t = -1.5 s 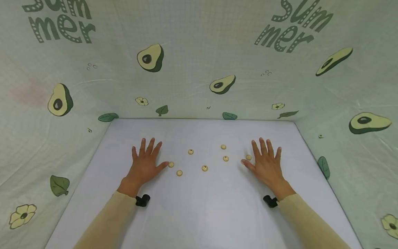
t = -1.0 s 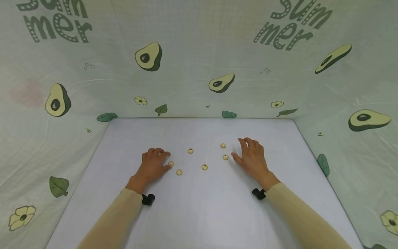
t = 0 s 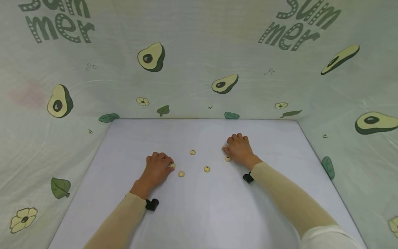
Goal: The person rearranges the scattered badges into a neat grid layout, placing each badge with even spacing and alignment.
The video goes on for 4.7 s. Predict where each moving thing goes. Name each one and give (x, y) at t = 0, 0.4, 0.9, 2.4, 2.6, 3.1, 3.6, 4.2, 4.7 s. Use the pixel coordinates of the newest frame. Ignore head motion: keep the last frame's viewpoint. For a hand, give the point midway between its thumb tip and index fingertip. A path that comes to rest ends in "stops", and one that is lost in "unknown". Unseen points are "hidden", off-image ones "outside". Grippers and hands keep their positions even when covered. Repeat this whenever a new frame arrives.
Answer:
right hand: (229, 147) (229, 148) (230, 145) (231, 140) (230, 140) (229, 140) (230, 140) (226, 136) (199, 147)

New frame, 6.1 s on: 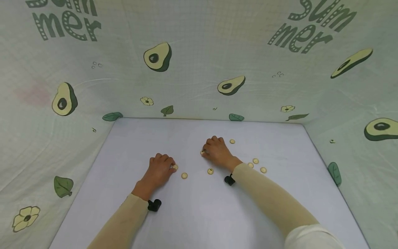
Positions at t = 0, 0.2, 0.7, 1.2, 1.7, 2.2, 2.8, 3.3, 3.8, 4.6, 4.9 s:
small round cream badge: (203, 153) (203, 152) (203, 153) (203, 153) (204, 152) (215, 145) (223, 134) (216, 139) stops
right hand: (204, 154) (205, 153) (204, 154) (204, 154) (207, 152) (218, 146) (225, 135) (218, 140) (219, 141) (218, 141) (220, 138)

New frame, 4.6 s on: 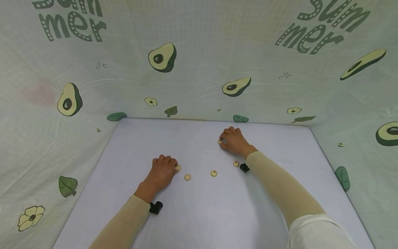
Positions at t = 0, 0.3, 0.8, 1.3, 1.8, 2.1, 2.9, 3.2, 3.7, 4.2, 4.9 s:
small round cream badge: (236, 164) (236, 164) (236, 164) (236, 164) (236, 164) (236, 164) (236, 164) (236, 159) (232, 155) (229, 145) (214, 141)
right hand: (222, 143) (225, 139) (241, 136) (243, 156) (239, 165) (239, 165) (239, 165) (240, 160) (237, 155) (232, 146) (217, 141)

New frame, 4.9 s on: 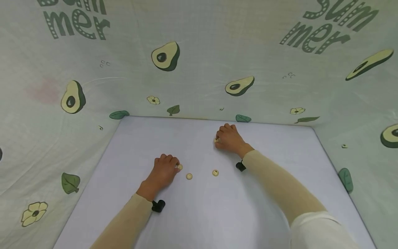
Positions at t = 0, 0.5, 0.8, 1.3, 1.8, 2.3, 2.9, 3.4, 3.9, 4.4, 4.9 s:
small round cream badge: (216, 140) (206, 140) stops
small round cream badge: (215, 173) (215, 173) (215, 173) (215, 173) (215, 173) (215, 173) (216, 171) (218, 172) (218, 171) (218, 172) (225, 167)
right hand: (219, 141) (209, 142) (208, 141) (208, 141) (217, 140) (223, 160) (218, 174) (220, 174) (221, 174) (221, 174) (231, 167)

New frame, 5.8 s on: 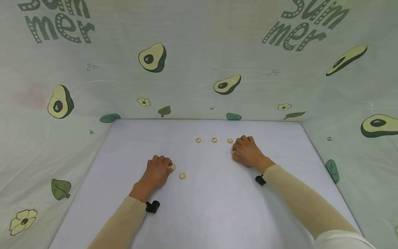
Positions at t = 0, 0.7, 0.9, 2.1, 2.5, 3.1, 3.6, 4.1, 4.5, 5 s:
small round cream badge: (248, 164) (248, 164) (248, 164) (248, 164) (248, 164) (248, 164) (248, 164) (248, 164) (247, 164) (238, 156)
right hand: (236, 153) (236, 153) (236, 153) (235, 152) (236, 152) (250, 152) (255, 164) (252, 166) (251, 166) (242, 156)

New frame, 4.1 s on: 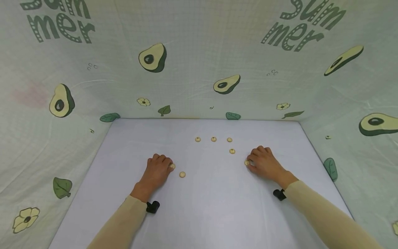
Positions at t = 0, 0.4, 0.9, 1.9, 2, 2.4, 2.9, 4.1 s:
small round cream badge: (247, 163) (246, 163) (238, 155) (217, 151) (217, 151) (215, 152) (215, 152) hidden
right hand: (251, 165) (250, 165) (241, 155) (221, 152) (220, 153) (218, 153) (218, 153) (203, 156)

